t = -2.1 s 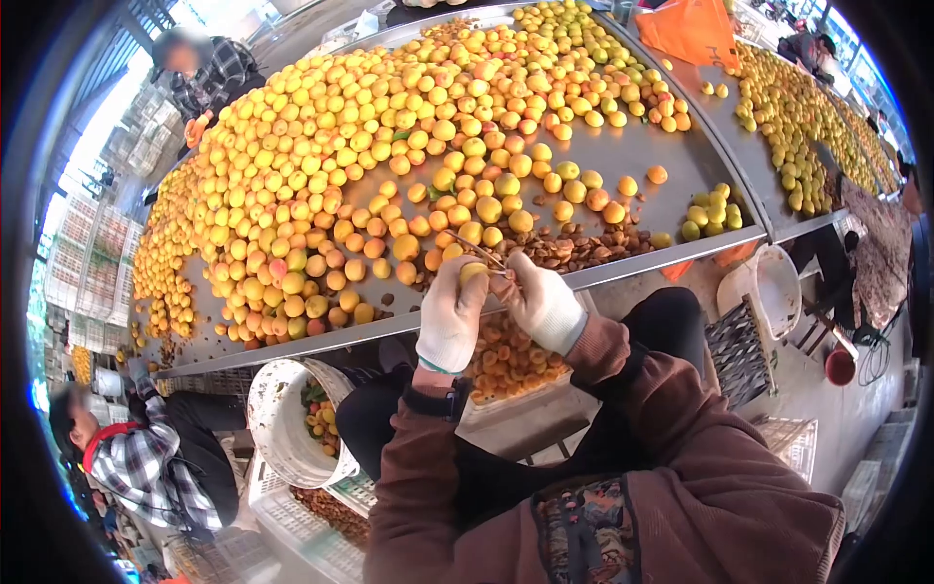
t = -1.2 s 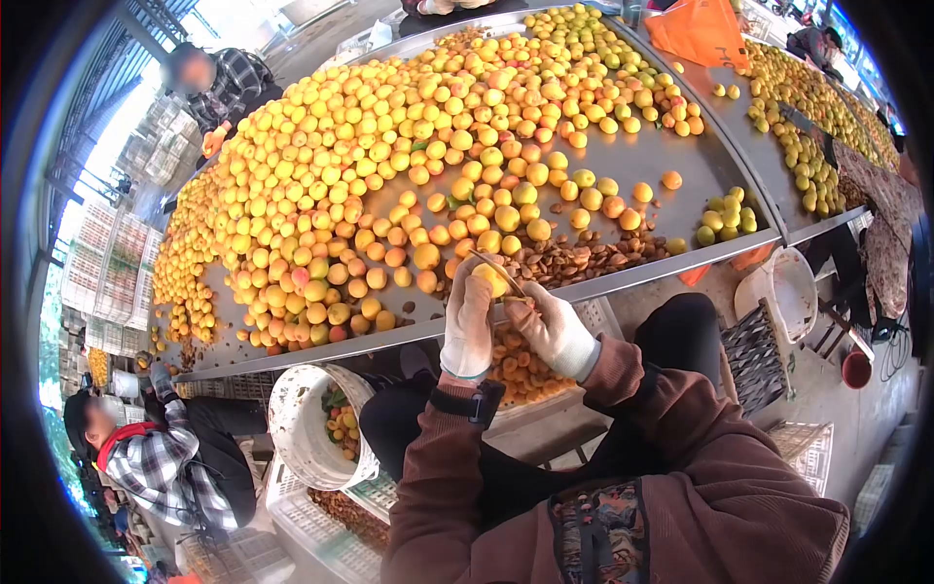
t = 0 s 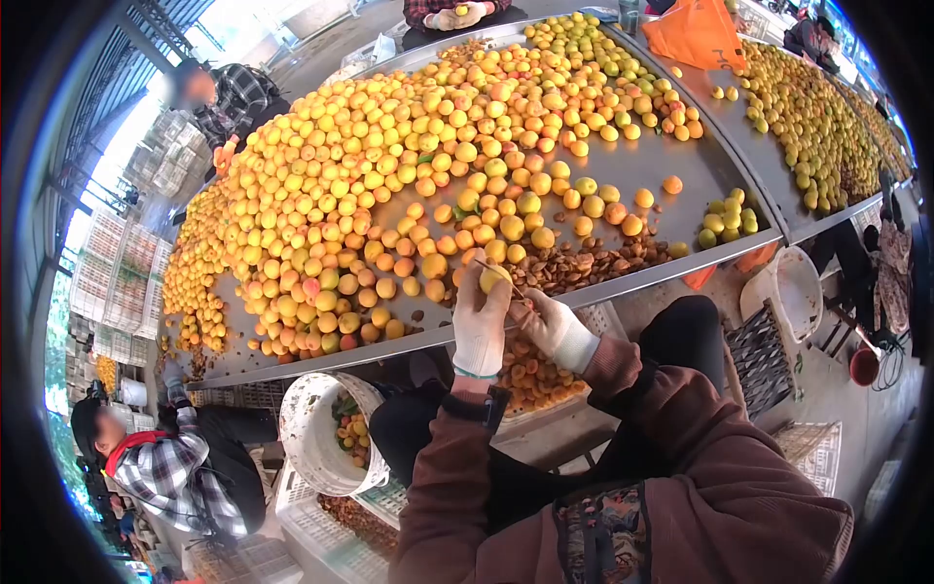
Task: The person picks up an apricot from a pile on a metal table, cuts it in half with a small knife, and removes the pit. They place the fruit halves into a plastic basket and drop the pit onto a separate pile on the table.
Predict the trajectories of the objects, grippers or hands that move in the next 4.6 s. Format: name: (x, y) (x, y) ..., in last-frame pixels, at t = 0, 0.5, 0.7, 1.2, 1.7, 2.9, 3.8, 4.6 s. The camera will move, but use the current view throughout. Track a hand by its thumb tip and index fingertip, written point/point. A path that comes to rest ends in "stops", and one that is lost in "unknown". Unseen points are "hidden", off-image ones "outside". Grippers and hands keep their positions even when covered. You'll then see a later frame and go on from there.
small curved knife with red handle: (511, 288) (516, 284) (516, 294) (517, 302) (535, 277) (535, 287) (592, 252) (496, 292)
yellow apricot: (495, 280) (500, 270) (501, 269) (500, 279) (487, 289) (524, 310) (537, 327) hidden
left hand: (490, 276)/(488, 258) (509, 271)/(496, 249) (492, 269)/(510, 258) (486, 272)/(504, 262) (461, 282)/(503, 275) (496, 286)/(528, 284) (505, 299)/(547, 313) (502, 306)/(520, 293)
right hand: (515, 309)/(518, 306) (512, 311)/(520, 291) (512, 313)/(520, 293) (513, 317)/(524, 293) (525, 291)/(537, 283) (533, 288)/(535, 290) (560, 243)/(554, 277) (489, 291)/(495, 289)

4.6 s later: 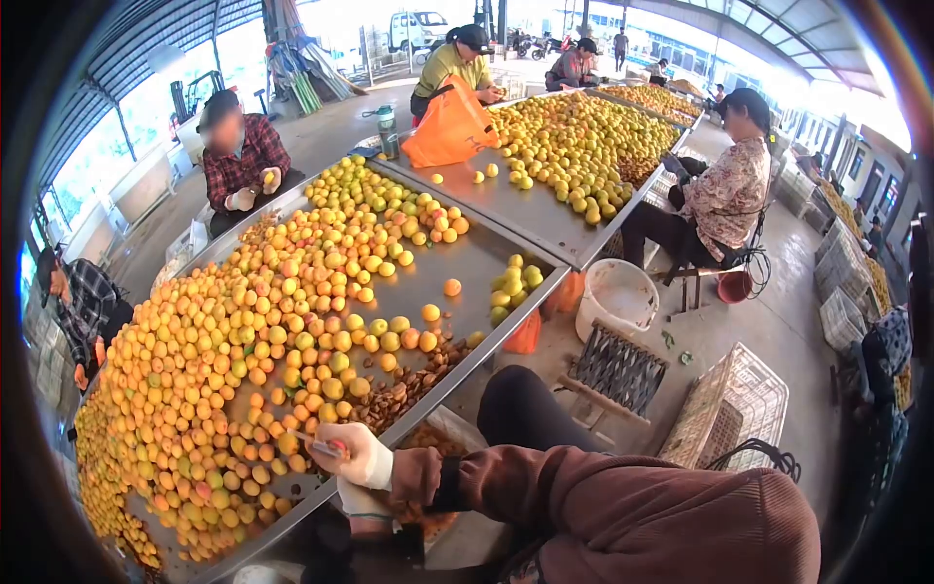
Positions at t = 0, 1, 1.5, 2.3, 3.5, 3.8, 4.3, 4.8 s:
small curved knife with red handle: (321, 447) (346, 376) (327, 394) (356, 454) (309, 395) (327, 430) (342, 420) (343, 423)
yellow apricot: hidden (359, 457) (323, 455) hidden hidden hidden hidden hidden
yellow-orange apricot: hidden hidden hidden hidden (302, 409) (326, 444) (327, 437) (329, 447)
left hand: (350, 454)/(359, 439) (340, 436)/(353, 455) (300, 440)/(325, 452) (344, 460)/(361, 458) (315, 450)/(329, 440) (311, 453)/(324, 433) (325, 441)/(320, 426) (309, 451)/(324, 428)
right hand: (315, 448)/(320, 445) (326, 385)/(345, 407) (324, 405)/(329, 411) (362, 465)/(350, 447) (314, 419)/(310, 394) (334, 455)/(327, 430) (342, 440)/(344, 419) (346, 439)/(350, 432)

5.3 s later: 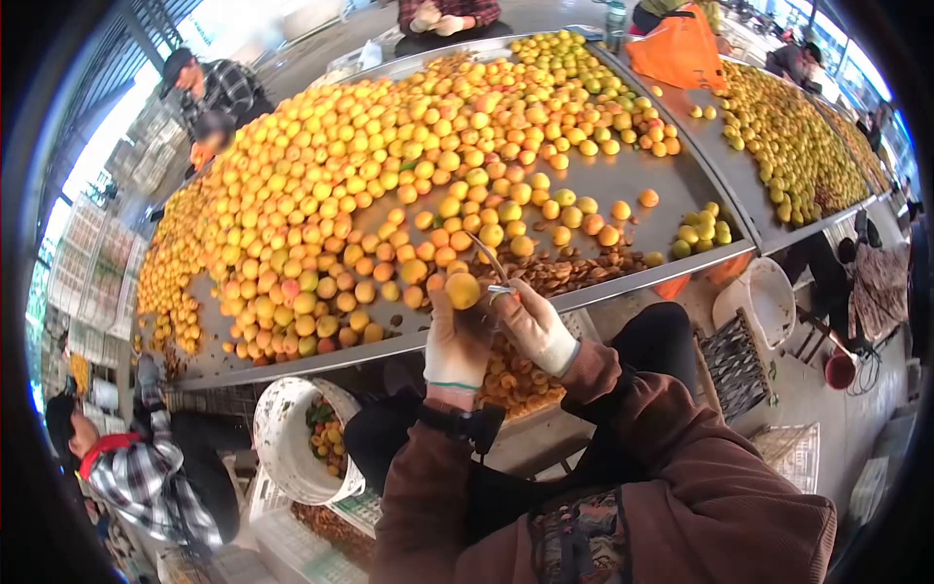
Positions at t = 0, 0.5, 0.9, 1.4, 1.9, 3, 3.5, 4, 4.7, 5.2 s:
small curved knife with red handle: (502, 282) (498, 289) (508, 284) (500, 281) (476, 291) (484, 316) (500, 303) (505, 333) (516, 394) (514, 396)
yellow-orange apricot: (463, 291) (473, 296) (476, 299) (472, 302) (447, 293) (459, 309) (468, 299) (469, 357) (478, 422) (491, 420)
left hand: (431, 292)/(464, 278) (451, 303)/(474, 283) (466, 305)/(475, 281) (473, 303)/(471, 284) (428, 298)/(456, 279) (456, 318)/(453, 293) (472, 313)/(468, 290) (486, 375)/(469, 348) (499, 434)/(486, 411) (504, 435)/(490, 394)
right hand: (506, 299)/(491, 294) (500, 307)/(492, 314) (503, 305)/(493, 298) (498, 298)/(484, 310) (480, 317)/(478, 309) (488, 326)/(495, 325) (499, 321)/(493, 303) (506, 364)/(497, 345) (515, 433)/(498, 397) (518, 429)/(517, 390)

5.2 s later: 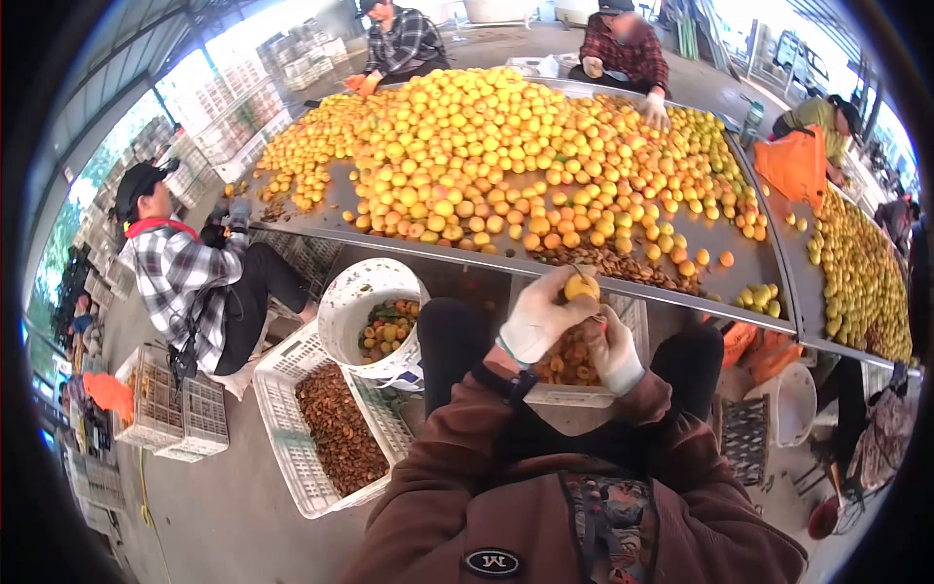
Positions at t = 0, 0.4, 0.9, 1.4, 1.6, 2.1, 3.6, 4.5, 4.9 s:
small curved knife with red handle: (593, 302) (594, 289) (599, 255) (596, 270) (593, 266) (594, 261) (644, 239) (650, 229) (654, 233)
yellow-orange apricot: (581, 291) (577, 276) (585, 293) (582, 300) (581, 303) (578, 310) hidden (602, 293) (601, 297)
left hand: (586, 302)/(587, 275) (570, 267)/(578, 257) (573, 271)/(580, 276) (575, 279)/(572, 276) (572, 283)/(580, 286) (574, 296)/(591, 298) (592, 269)/(604, 269) (603, 270)/(613, 279) (600, 266)/(614, 276)
right hand: (586, 325)/(594, 305) (588, 309)/(591, 302) (588, 268)/(592, 274) (585, 268)/(582, 276) (584, 276)/(583, 280) (573, 281)/(580, 285) (628, 231)/(620, 245) (630, 224)/(631, 248) (635, 228)/(634, 253)

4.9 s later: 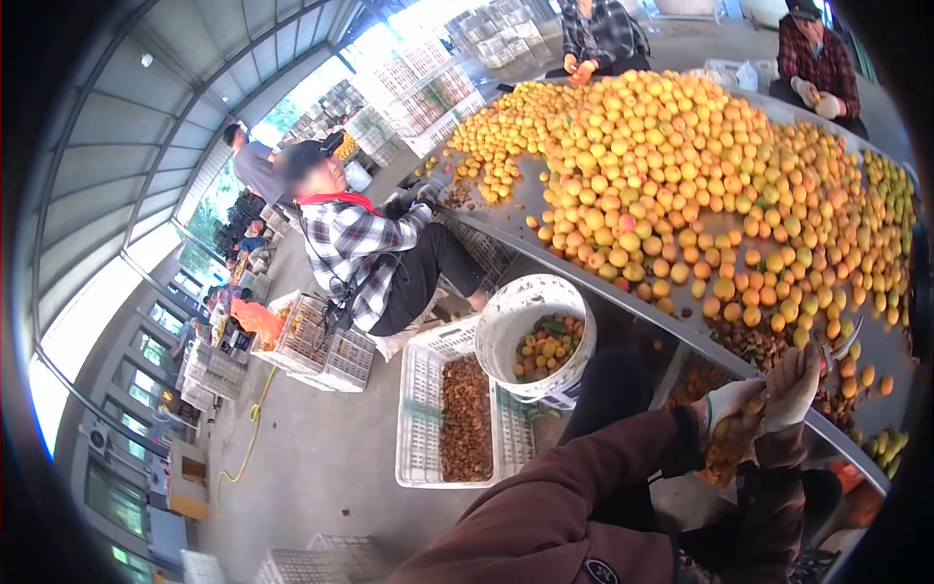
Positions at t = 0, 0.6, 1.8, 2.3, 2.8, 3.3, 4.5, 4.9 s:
small curved knife with red handle: (830, 356) (755, 373) (797, 370) (840, 357) (784, 291) (783, 317) (781, 339) (773, 329)
yellow-orange apricot: (752, 409) hidden (684, 393) hidden hidden hidden hidden hidden
yellow-orange apricot: hidden hidden hidden hidden hidden (764, 327) (779, 313) (768, 303)
left hand: (766, 373)/(774, 390) (738, 366)/(752, 374) (683, 368)/(691, 389) (743, 406)/(741, 411) (766, 408)/(765, 405) (755, 317)/(767, 316) (774, 319)/(778, 297) (766, 289)/(776, 295)
right hand: (815, 342)/(803, 373) (740, 376)/(746, 366) (784, 379)/(793, 368) (827, 363)/(839, 357) (783, 301)/(790, 297) (776, 328)/(776, 318) (779, 345)/(768, 343) (768, 346)/(773, 332)

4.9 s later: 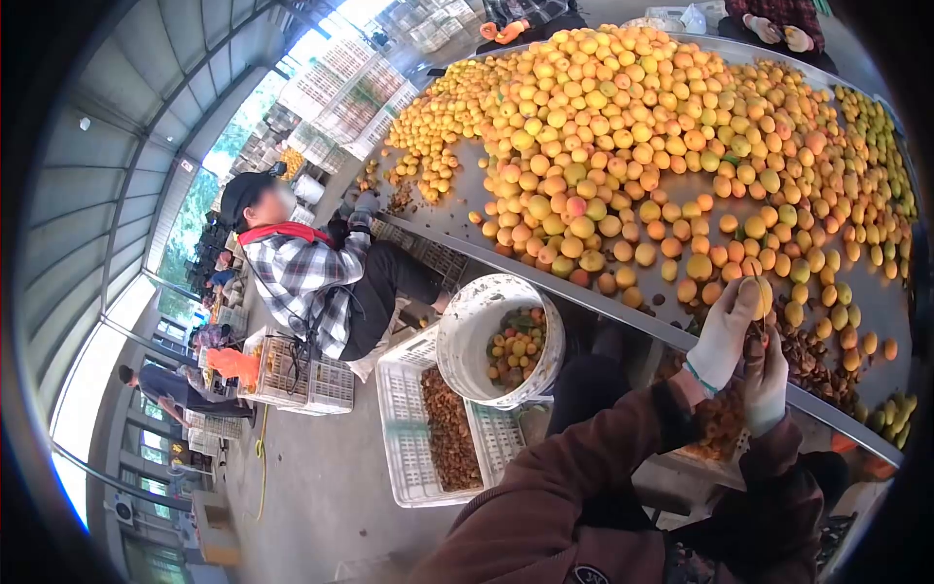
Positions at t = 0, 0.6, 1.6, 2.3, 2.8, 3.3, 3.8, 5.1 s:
small curved knife with red handle: (762, 320) (772, 335) (749, 328) (787, 320) (807, 319) (852, 310) (839, 341) (785, 333)
yellow-orange apricot: (754, 298) (764, 301) (753, 307) (751, 338) (749, 357) (759, 361) (762, 385) (750, 373)
left hand: (752, 285)/(763, 284) (761, 316)/(758, 277) (732, 282)/(765, 310) (762, 327)/(768, 329) (750, 335)/(760, 351) (755, 321)/(769, 351) (763, 328)/(777, 363) (762, 345)/(766, 355)
right hand: (757, 343)/(762, 320) (765, 343)/(767, 327) (744, 345)/(759, 338) (778, 334)/(781, 339) (789, 339)/(789, 340) (835, 309)/(823, 330) (818, 316)/(809, 345) (777, 343)/(792, 336)

